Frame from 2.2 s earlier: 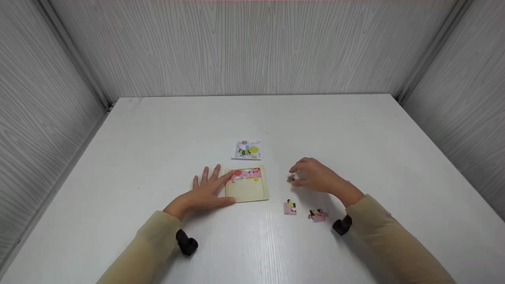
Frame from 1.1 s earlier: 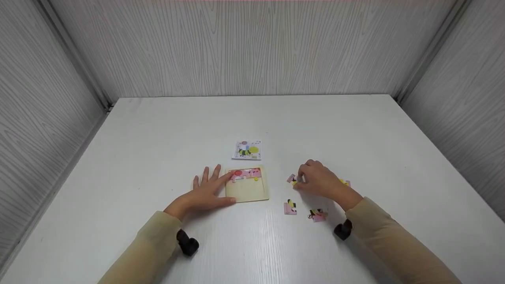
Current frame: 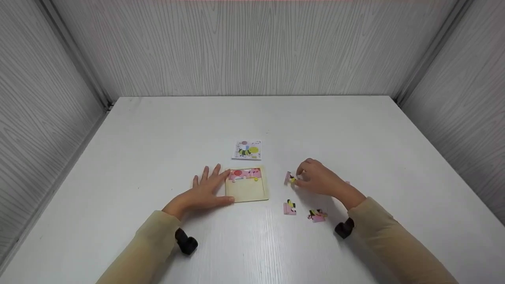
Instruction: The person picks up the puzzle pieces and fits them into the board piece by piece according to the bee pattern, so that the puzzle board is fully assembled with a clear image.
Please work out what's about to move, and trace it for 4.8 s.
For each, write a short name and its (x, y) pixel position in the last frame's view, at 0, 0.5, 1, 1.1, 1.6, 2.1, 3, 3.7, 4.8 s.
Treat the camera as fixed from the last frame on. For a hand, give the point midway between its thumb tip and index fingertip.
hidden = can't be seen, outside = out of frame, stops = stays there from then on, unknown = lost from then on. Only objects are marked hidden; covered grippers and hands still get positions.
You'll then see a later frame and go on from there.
pink puzzle piece with white wing and bee stripes: (290, 178) (283, 178) (268, 178) (265, 178) (250, 183) (240, 186) (236, 182) stops
right hand: (292, 176) (284, 176) (271, 176) (268, 176) (252, 181) (242, 184) (238, 181) (236, 180) (232, 181)

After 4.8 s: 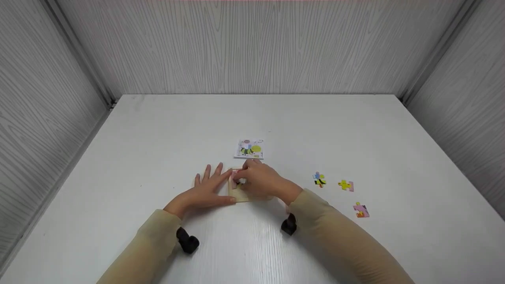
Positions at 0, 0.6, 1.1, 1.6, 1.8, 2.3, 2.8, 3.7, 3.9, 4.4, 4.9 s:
puzzle piece with blue wing and striped bee body: (320, 179) (320, 179) (320, 179) (320, 179) (320, 179) (320, 179) (320, 179) (319, 180) (319, 180) (318, 180) (307, 179)
right hand: (234, 180) (235, 181) (241, 179) (257, 176) (263, 175) (288, 167) (311, 169) (319, 178) (319, 178) (318, 178) (308, 178)

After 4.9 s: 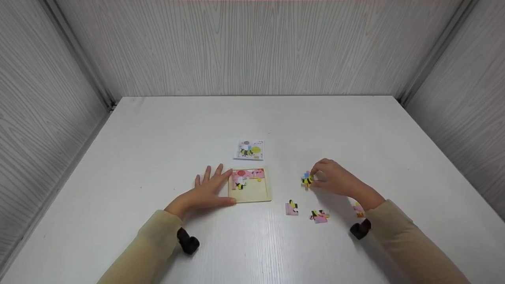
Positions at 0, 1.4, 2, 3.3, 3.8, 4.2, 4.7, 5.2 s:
puzzle piece with blue wing and striped bee body: (307, 180) (265, 182) (254, 182) (246, 184) stops
right hand: (308, 178) (268, 179) (256, 180) (247, 180) stops

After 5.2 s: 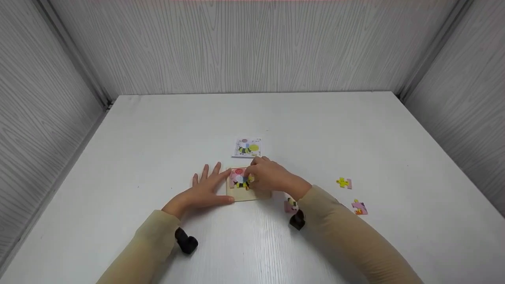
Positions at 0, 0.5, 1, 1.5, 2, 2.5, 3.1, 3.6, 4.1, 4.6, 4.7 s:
puzzle piece with yellow bee face: (344, 183) (344, 183) (344, 183) (344, 183) (344, 183) (344, 183) (344, 183) (343, 183) (338, 179) (328, 177) (326, 177)
right hand: (245, 179) (253, 179) (272, 174) (296, 172) (323, 170) (342, 174) (345, 183) (346, 183) (340, 177) (330, 176) (328, 176)

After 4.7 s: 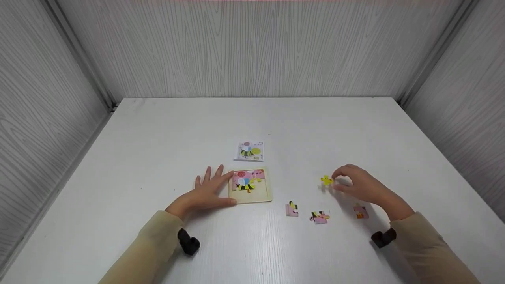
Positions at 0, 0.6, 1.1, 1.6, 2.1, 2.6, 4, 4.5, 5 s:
puzzle piece with yellow bee face: (327, 181) (315, 179) (302, 179) (288, 180) (277, 181) (266, 183) (256, 183) stops
right hand: (329, 179) (316, 178) (304, 178) (291, 178) (278, 179) (268, 180) (260, 180) (257, 180) (254, 181)

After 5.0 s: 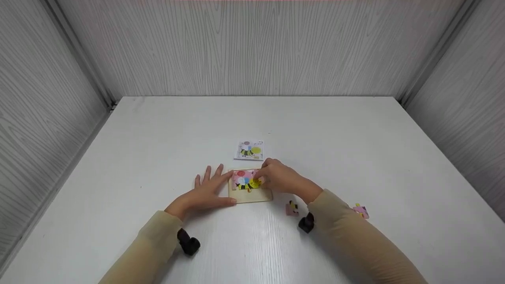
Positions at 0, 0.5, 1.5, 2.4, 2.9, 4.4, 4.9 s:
pink corner puzzle piece with bee stripes: (292, 208) (292, 208) (292, 208) (292, 208) (291, 209) (287, 206) (266, 200)
right hand: (254, 181) (254, 182) (258, 183) (283, 192) (292, 205) (288, 204) (267, 199)

